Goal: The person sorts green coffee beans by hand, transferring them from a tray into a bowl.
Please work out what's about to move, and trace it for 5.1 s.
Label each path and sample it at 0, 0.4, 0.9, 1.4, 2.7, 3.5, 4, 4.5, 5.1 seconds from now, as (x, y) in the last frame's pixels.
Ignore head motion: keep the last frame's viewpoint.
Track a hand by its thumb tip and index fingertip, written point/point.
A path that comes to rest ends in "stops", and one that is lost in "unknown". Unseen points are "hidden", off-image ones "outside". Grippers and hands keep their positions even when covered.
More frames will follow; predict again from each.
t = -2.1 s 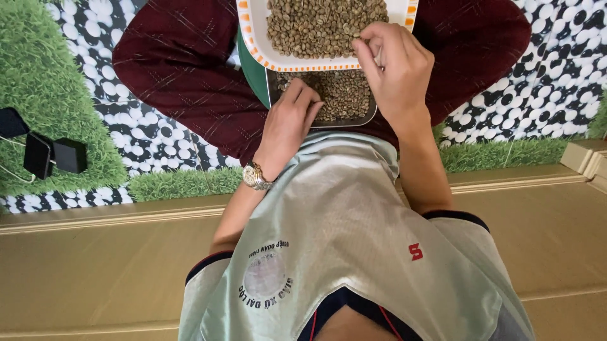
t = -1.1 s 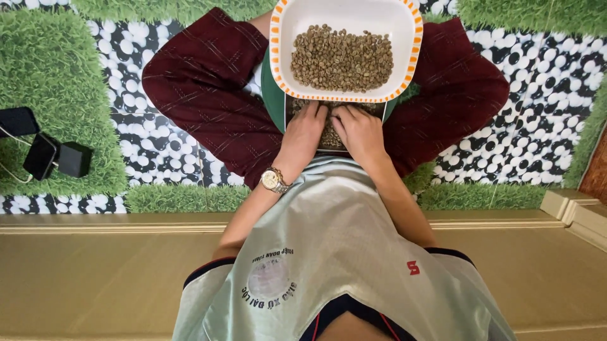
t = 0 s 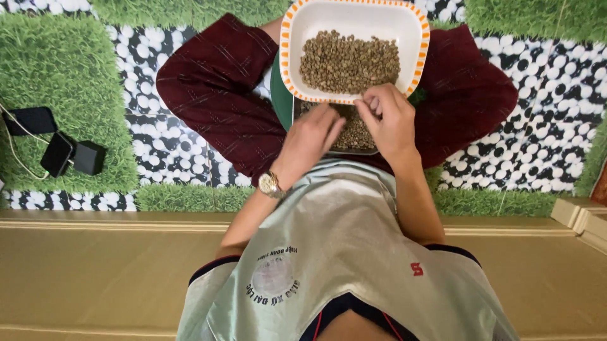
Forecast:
left hand: (341, 118)/(334, 122) (329, 84)/(319, 89) (324, 127)/(324, 116) (324, 124)/(327, 116) (338, 117)/(332, 117) (318, 127)/(326, 119) (328, 124)/(328, 124) (336, 125)/(336, 124) (334, 125)/(332, 124)
right hand: (357, 96)/(366, 98) (341, 126)/(343, 115) (337, 124)/(338, 120) (339, 124)/(337, 121) (339, 126)/(342, 110) (337, 125)/(334, 121) (339, 128)/(337, 124) (361, 97)/(364, 95) (342, 118)/(340, 119)

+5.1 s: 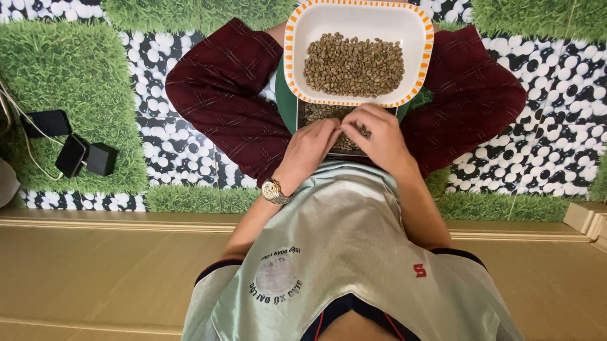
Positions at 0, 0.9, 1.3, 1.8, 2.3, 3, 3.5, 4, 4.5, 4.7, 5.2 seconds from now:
left hand: (339, 128)/(337, 127) (336, 128)/(333, 119) (330, 126)/(335, 112) (337, 116)/(335, 107) (334, 115)/(336, 108) (347, 128)/(357, 115) (338, 64)/(338, 70) (335, 83)/(335, 77) (369, 131)/(366, 117) (359, 134)/(367, 120) (367, 100)/(373, 96)
right hand: (347, 121)/(345, 122) (347, 131)/(349, 120) (310, 292)/(255, 267) (308, 298)/(255, 283) (328, 279)/(272, 269) (320, 267)/(262, 255) (336, 293)/(282, 278) (354, 290)/(303, 271) (356, 289)/(298, 270) (357, 282)/(300, 265) (357, 244)/(327, 227)

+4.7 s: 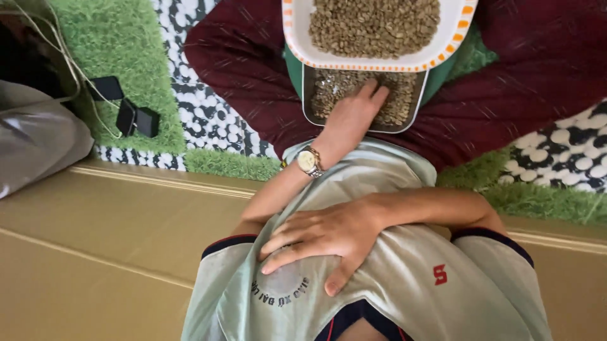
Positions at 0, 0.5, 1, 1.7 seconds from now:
left hand: (370, 108)/(380, 90) (366, 69)/(373, 63) (349, 88)/(347, 78) (361, 103)/(361, 93)
right hand: (329, 293)/(269, 268) (337, 248)/(306, 226) (386, 99)/(386, 79) (381, 95)/(381, 88)

